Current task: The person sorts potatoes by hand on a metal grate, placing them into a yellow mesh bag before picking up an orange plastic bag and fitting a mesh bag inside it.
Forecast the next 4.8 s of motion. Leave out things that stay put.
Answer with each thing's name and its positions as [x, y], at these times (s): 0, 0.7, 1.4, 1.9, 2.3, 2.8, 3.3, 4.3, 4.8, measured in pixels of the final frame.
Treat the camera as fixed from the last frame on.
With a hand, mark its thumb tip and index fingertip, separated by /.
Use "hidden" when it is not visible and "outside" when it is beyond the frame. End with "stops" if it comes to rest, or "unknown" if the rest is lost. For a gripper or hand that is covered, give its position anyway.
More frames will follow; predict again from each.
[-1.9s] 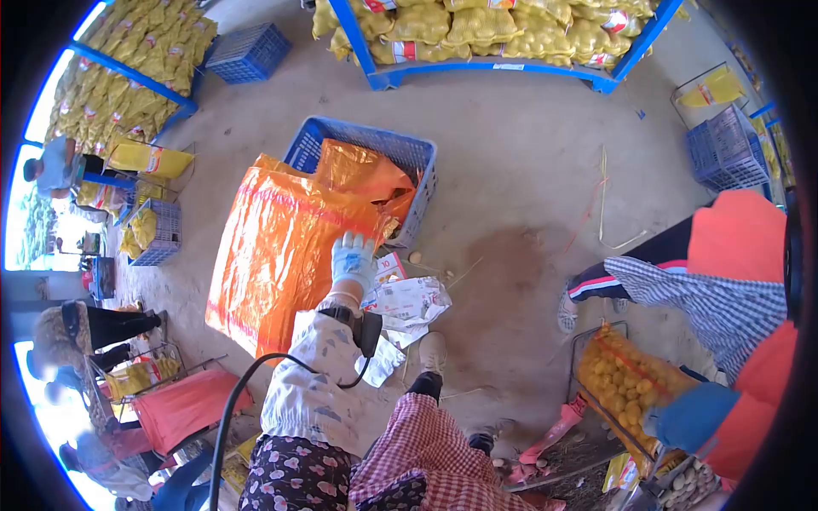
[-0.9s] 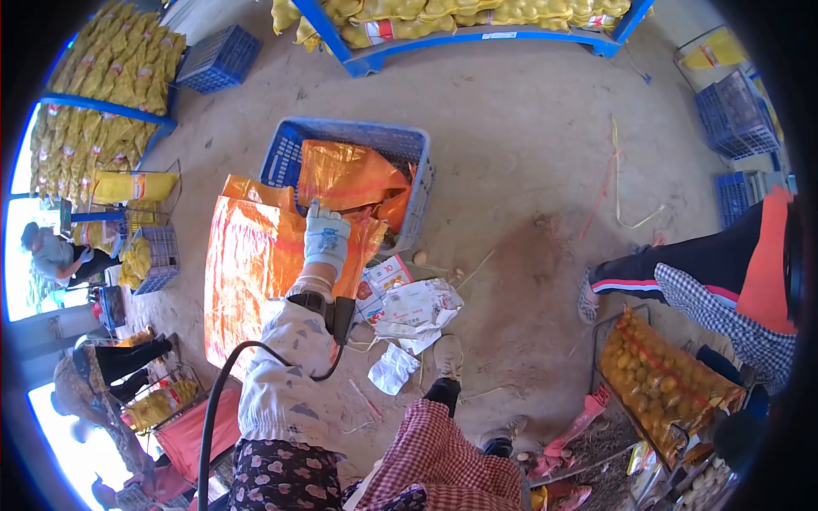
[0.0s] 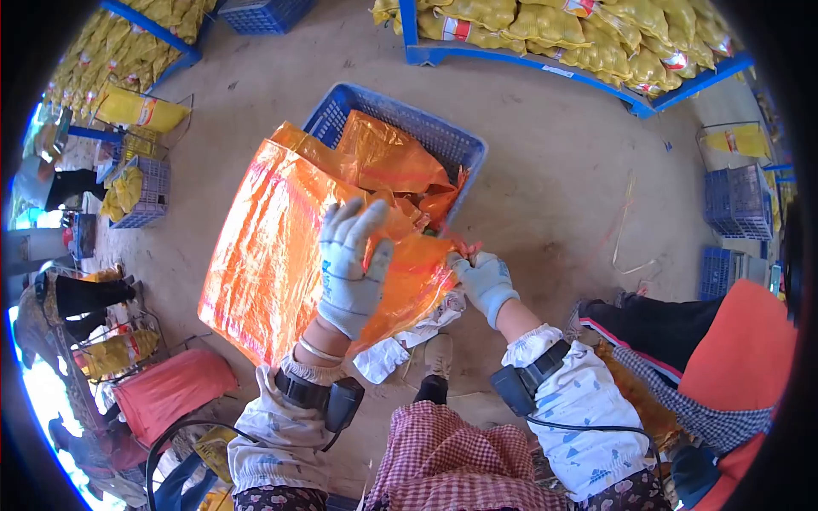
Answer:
orange mesh bag: [307, 255] [320, 272] [269, 295] [258, 299] [258, 369] [231, 316] [441, 363] outside outside
stack of orange mesh bags: [271, 249] [271, 249] [271, 249] [271, 249] [271, 249] [268, 240] [265, 229] [317, 254] [317, 254]
left hand: [378, 245]/[377, 209] [313, 285]/[288, 264] [363, 313]/[373, 317] [175, 364]/[177, 352] [390, 448]/[388, 432] [280, 283]/[253, 277] [232, 241]/[203, 248] [649, 493]/[643, 467] [663, 500]/[689, 485]
right hand: [448, 262]/[454, 263] [472, 273]/[473, 282] [435, 277]/[444, 298] [367, 344]/[373, 288] [303, 270]/[275, 271] [531, 178]/[489, 164] [595, 447]/[587, 442] [627, 494]/[626, 484] [644, 490]/[639, 484]

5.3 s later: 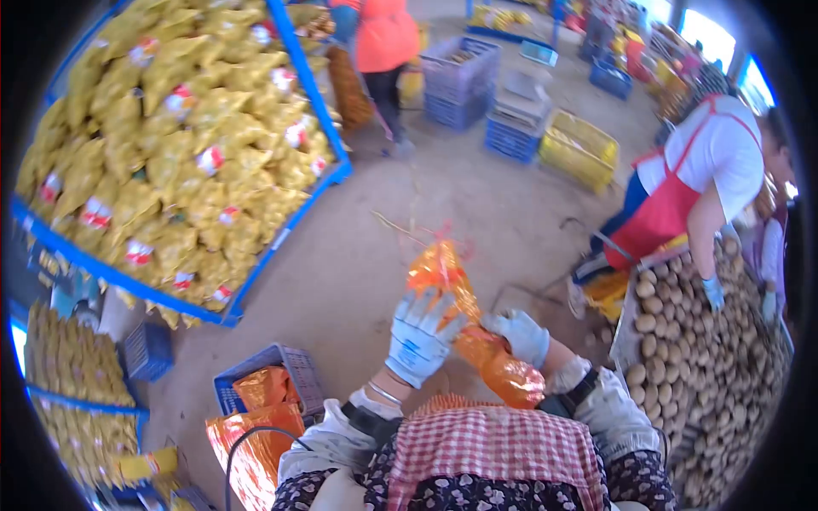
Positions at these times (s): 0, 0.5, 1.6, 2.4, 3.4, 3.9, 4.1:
orange mesh bag: [473, 330] [495, 306] [523, 279] [555, 288] [544, 263] [521, 214] [501, 195]
left hand: [455, 332]/[464, 318] [426, 336]/[432, 323] [491, 272]/[481, 265] [540, 258]/[544, 264] [512, 249]/[512, 261] [486, 167]/[492, 177] [460, 154]/[470, 165]
right hand: [480, 335]/[476, 334] [550, 259]/[543, 263] [572, 274]/[573, 262] [579, 275]/[587, 250] [579, 259]/[584, 238] [539, 253]/[542, 230] [524, 249]/[525, 221]

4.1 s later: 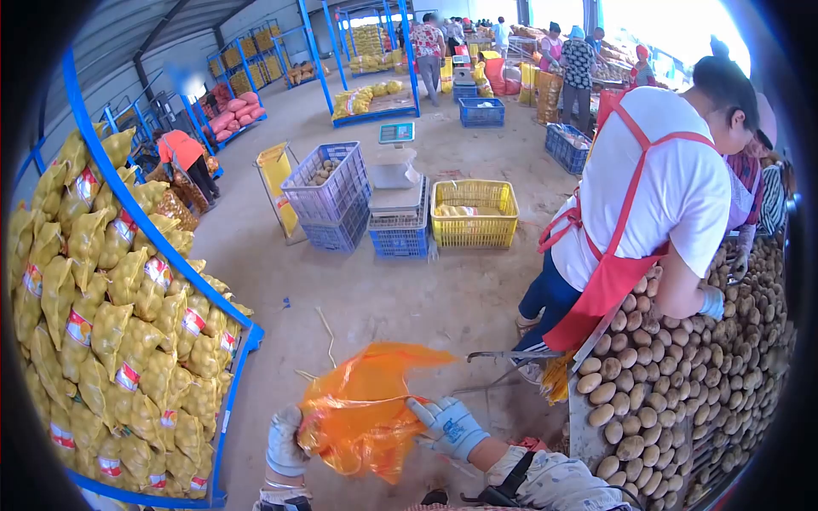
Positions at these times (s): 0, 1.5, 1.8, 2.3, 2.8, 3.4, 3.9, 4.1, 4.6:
orange mesh bag: [364, 409] [507, 414] [514, 406] [505, 395] [497, 393] [494, 410] [500, 412] [508, 419] [509, 418]
left hand: [292, 406]/[311, 406] [477, 376]/[473, 375] [480, 366]/[479, 366] [464, 375]/[471, 369] [461, 380]/[467, 376] [444, 431]/[457, 409] [501, 471]/[510, 451] [498, 492]/[494, 481] [515, 487]/[512, 478]
right hand: [420, 434]/[410, 407] [539, 418]/[541, 423] [544, 412]/[548, 412] [541, 370]/[539, 376] [540, 362]/[543, 368] [516, 463]/[519, 457] [527, 470]/[527, 466] [532, 462]/[532, 462] [531, 467]/[538, 466]

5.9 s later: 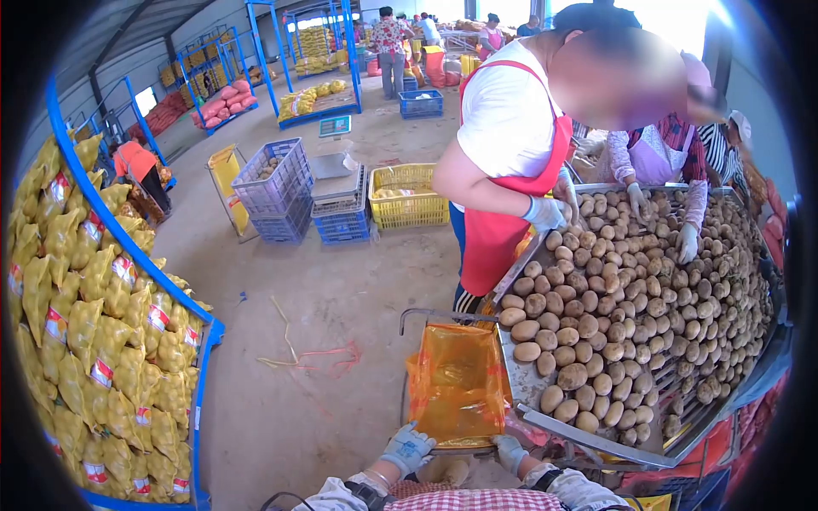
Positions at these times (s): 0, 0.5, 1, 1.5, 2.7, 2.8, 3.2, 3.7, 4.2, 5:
orange mesh bag: [458, 383] [455, 384] [456, 382] [460, 377] [461, 356] stops
left hand: [429, 458]/[429, 446] [419, 451]/[421, 444] [420, 452]/[433, 436] [428, 445]/[439, 424] [433, 446]/[445, 427] [435, 445]/[443, 427] [474, 437]/[483, 413] [475, 430]/[480, 420] [486, 438]/[488, 427] [562, 377]/[567, 353]
right hand: [490, 436]/[480, 439] [489, 432]/[479, 438] [483, 435]/[476, 435] [488, 429]/[484, 437] [509, 415]/[502, 423] [519, 430]/[510, 437] [595, 421]/[604, 409] [587, 428]/[605, 404] [586, 427]/[608, 395] [579, 411]/[589, 388]

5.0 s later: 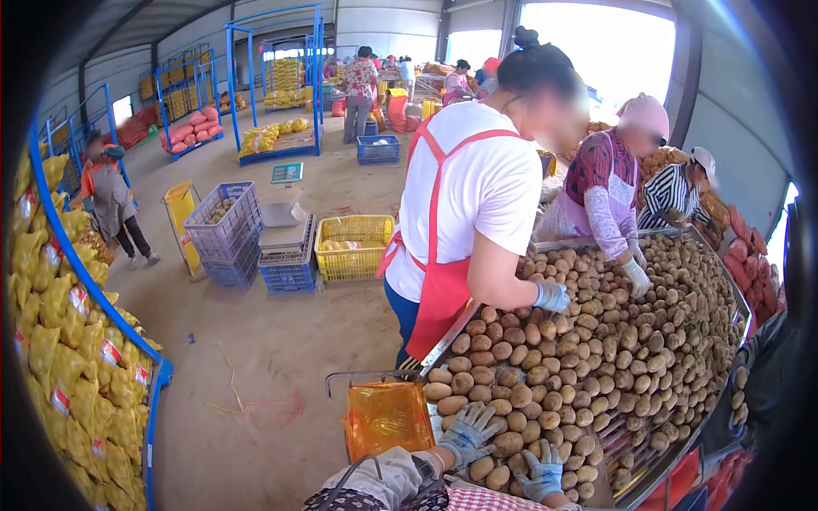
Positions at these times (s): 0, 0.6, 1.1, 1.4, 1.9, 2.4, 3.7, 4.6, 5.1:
left hand: [493, 446]/[499, 423] [493, 446]/[499, 423] [493, 446]/[500, 422] [491, 430]/[487, 402] [593, 341]/[584, 305] [646, 236]/[618, 205] [552, 416]/[549, 389] [569, 403]/[565, 378] [585, 402]/[585, 381]
right hand: [514, 475]/[524, 453] [514, 473]/[522, 453] [518, 471]/[529, 458] [574, 466]/[578, 460] [610, 462]/[631, 440] [607, 456]/[623, 436] [641, 413]/[659, 398] [636, 378]/[643, 375] [644, 390]/[645, 389]

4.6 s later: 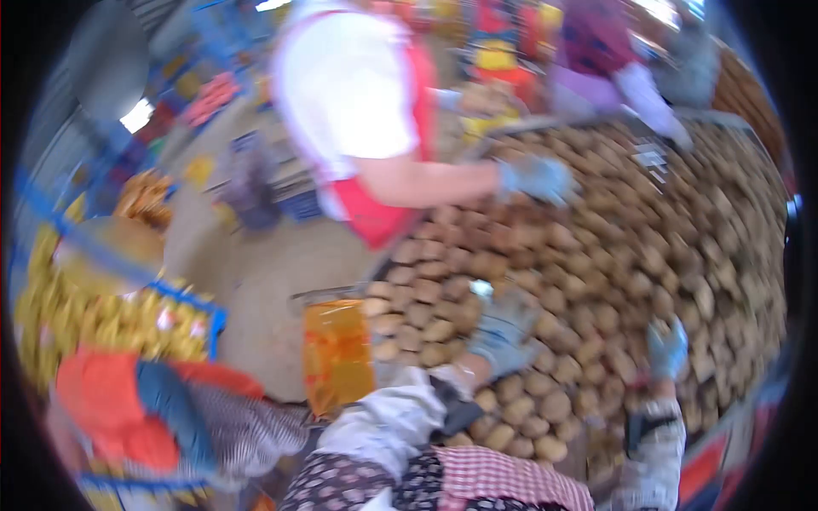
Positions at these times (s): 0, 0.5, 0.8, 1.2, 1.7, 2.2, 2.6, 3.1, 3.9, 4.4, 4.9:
large oval potato: hidden [664, 333] [663, 335] [663, 346] [633, 337] [626, 336] [678, 378] [661, 419] outside [673, 500] [637, 507]
round potato: hidden [638, 349] [638, 349] [638, 349] [640, 357] [642, 366] [643, 374] [625, 404] hidden hidden hidden
oblong potato: hidden hidden hidden hidden hidden [624, 374] [650, 407] [622, 446] hidden hidden hidden
left hand: [533, 344]/[531, 307] [555, 349]/[560, 318] [574, 372]/[582, 350] [640, 304]/[652, 276] [588, 296]/[598, 268] [585, 308]/[593, 292] [602, 290]/[608, 265] [546, 372]/[571, 334] [568, 397]/[602, 370] [591, 378]/[611, 350] [585, 366]/[598, 340]
right hand: [657, 322]/[669, 318] [660, 347]/[665, 345] [658, 344]/[675, 330] [661, 356]/[669, 342] [634, 344]/[635, 336] [627, 342]/[628, 336] [690, 392]/[667, 362] [671, 439]/[657, 402] outside outside/[687, 492] [652, 510]/[646, 494]

